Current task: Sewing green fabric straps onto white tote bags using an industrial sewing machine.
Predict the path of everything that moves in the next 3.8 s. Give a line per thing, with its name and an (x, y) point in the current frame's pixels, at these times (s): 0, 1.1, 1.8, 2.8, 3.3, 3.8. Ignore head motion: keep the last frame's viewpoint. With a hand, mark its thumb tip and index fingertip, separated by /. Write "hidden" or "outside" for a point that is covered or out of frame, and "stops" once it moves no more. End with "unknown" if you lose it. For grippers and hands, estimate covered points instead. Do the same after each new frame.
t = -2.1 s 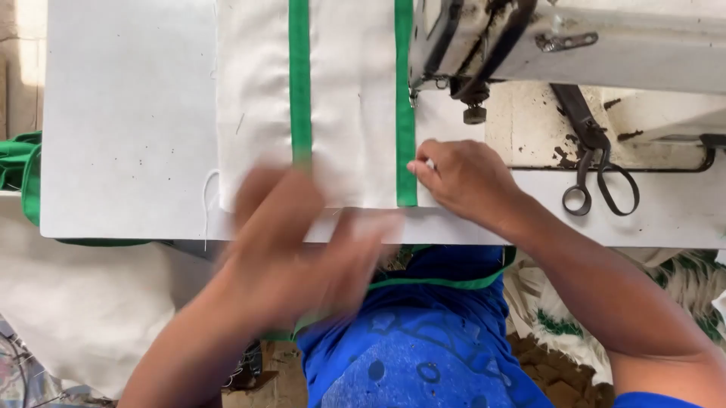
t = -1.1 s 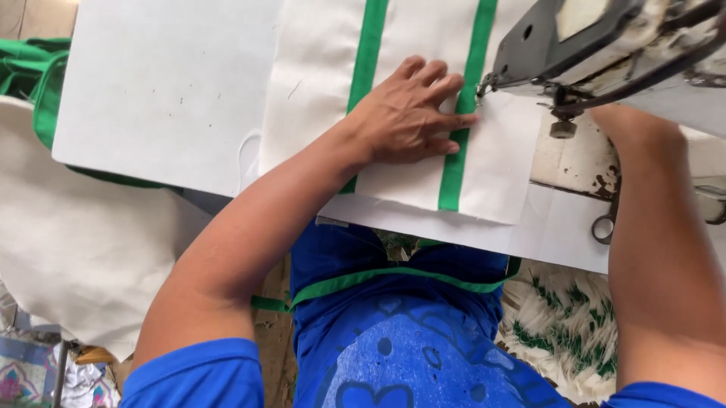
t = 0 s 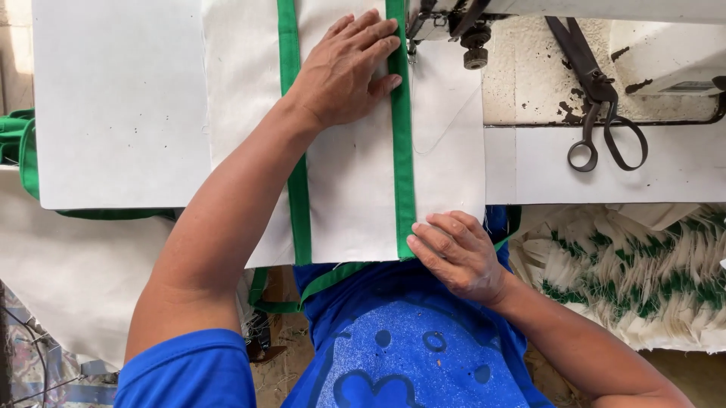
white tote panel with green handle: (346, 130) (353, 161) (357, 147) (354, 138) (352, 89) (350, 47)
left hand: (398, 78)/(399, 37) (404, 115)/(401, 81) (408, 105)/(402, 69) (417, 202)/(409, 145) (415, 149)/(403, 94) (415, 72)/(399, 18)
right hand: (419, 244)/(411, 240) (421, 284)/(414, 276) (422, 274)/(417, 264) (425, 262)/(415, 252) (424, 205)/(416, 196) (419, 121)/(416, 115)

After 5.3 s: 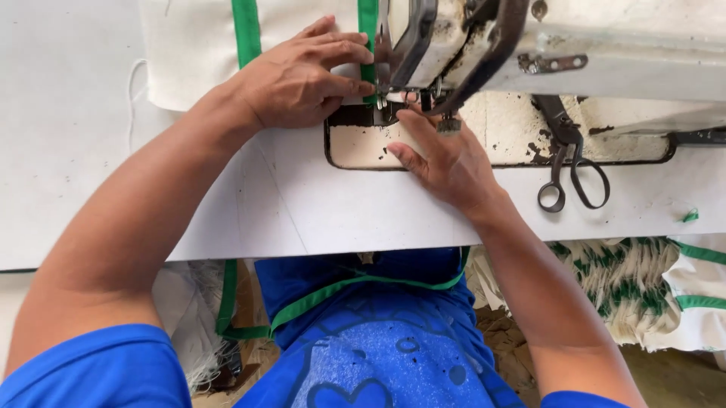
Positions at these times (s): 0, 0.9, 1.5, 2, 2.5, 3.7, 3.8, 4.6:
white tote panel with green handle: (297, 40) (239, 105) (254, 88) (248, 173) (239, 159) (411, 193) (421, 192) (431, 172)
black metal scissors: (565, 138) (565, 138) (565, 138) (565, 138) (565, 138) (574, 117) (580, 122) (578, 135)
left hand: (346, 87)/(373, 91) (334, 142)/(354, 94) (351, 149)/(368, 107) (364, 164)/(376, 114) (362, 159)/(378, 109) (378, 188)/(381, 149) (388, 187)/(388, 153) (387, 241)/(382, 197)
right hand: (392, 149)/(401, 121) (370, 245)/(376, 208) (390, 214)/(374, 185) (370, 262)/(375, 204) (359, 253)/(375, 204) (573, 144)/(569, 128) (580, 142)/(572, 142) (389, 290)/(389, 239)

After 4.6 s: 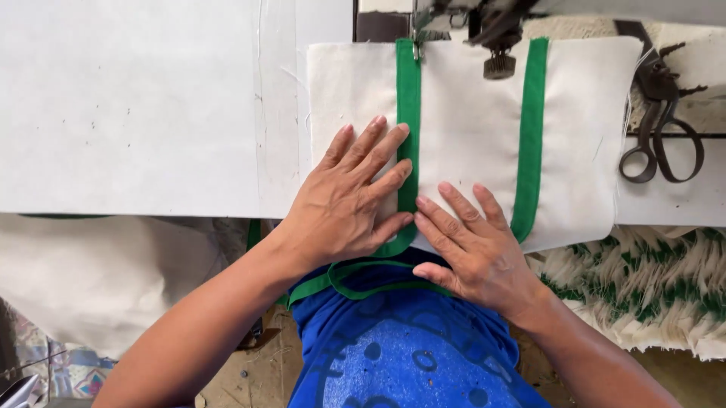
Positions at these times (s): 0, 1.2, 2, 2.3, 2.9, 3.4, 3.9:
white tote panel with green handle: (467, 142) (469, 123) (470, 122) (474, 124) (467, 125) (468, 124) (469, 117)
left hand: (412, 217)/(410, 168) (407, 195)/(407, 155) (379, 235)/(410, 182) (387, 200)/(417, 173) (391, 212)/(398, 148) (386, 217)/(412, 153) (414, 192)/(404, 155)
right hand: (411, 270)/(414, 215) (424, 223)/(410, 204) (416, 227)/(411, 196) (406, 271)/(412, 183) (441, 239)/(401, 236) (430, 233)/(414, 212) (416, 256)/(406, 235)

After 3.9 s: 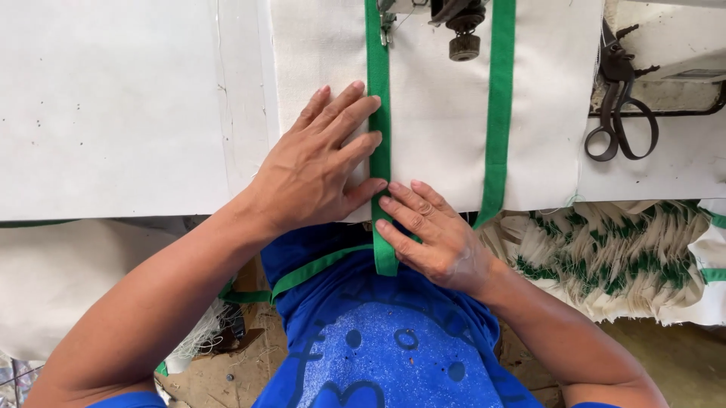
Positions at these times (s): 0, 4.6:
white tote panel with green handle: (437, 102) (252, 20)
left hand: (386, 180)/(375, 144) (355, 66)/(365, 16)

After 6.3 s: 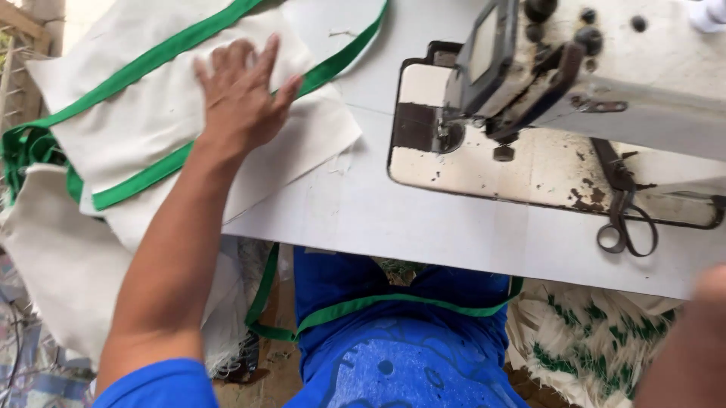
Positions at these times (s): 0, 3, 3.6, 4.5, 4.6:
white tote panel with green handle: (193, 113) outside outside hidden hidden
plain white fabric panel: (68, 272) hidden hidden (122, 272) (122, 272)
long green fabric strap: (391, 298) (391, 298) (420, 312) (382, 290) (380, 292)
left hand: (301, 73)/(281, 35) outside (473, 349)/(474, 341) (191, 294)/(183, 295) (180, 294)/(181, 295)
right hand: (700, 243)/(667, 215) outside (674, 394)/(687, 372) (474, 288)/(468, 280) (470, 293)/(462, 285)

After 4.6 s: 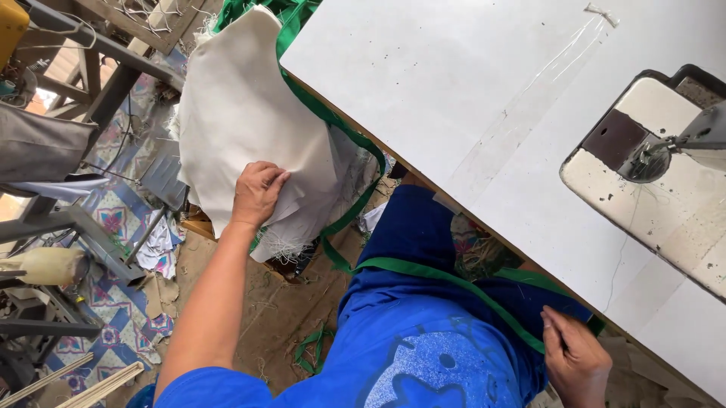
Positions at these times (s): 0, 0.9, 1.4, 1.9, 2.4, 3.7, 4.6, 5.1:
plain white fabric panel: (252, 130) (472, 222) (563, 205) (566, 199) (568, 188) (576, 181) (568, 185) (568, 185)
long green fabric strap: (437, 275) (463, 280) (477, 283) (477, 283) (477, 283) (477, 283) (553, 376) (481, 333)
left hand: (288, 174)/(285, 176) (495, 172)/(486, 126) (590, 241)/(601, 192) (578, 238)/(598, 190) (587, 217)/(608, 174) (582, 196)/(608, 164) (416, 264)/(396, 263) (362, 193)/(322, 206)
right hand: (550, 320)/(546, 309) (556, 342)/(555, 324) (643, 190)/(678, 181) (633, 202)/(640, 198) (639, 225)/(645, 207) (627, 277)/(649, 265) outside unknown

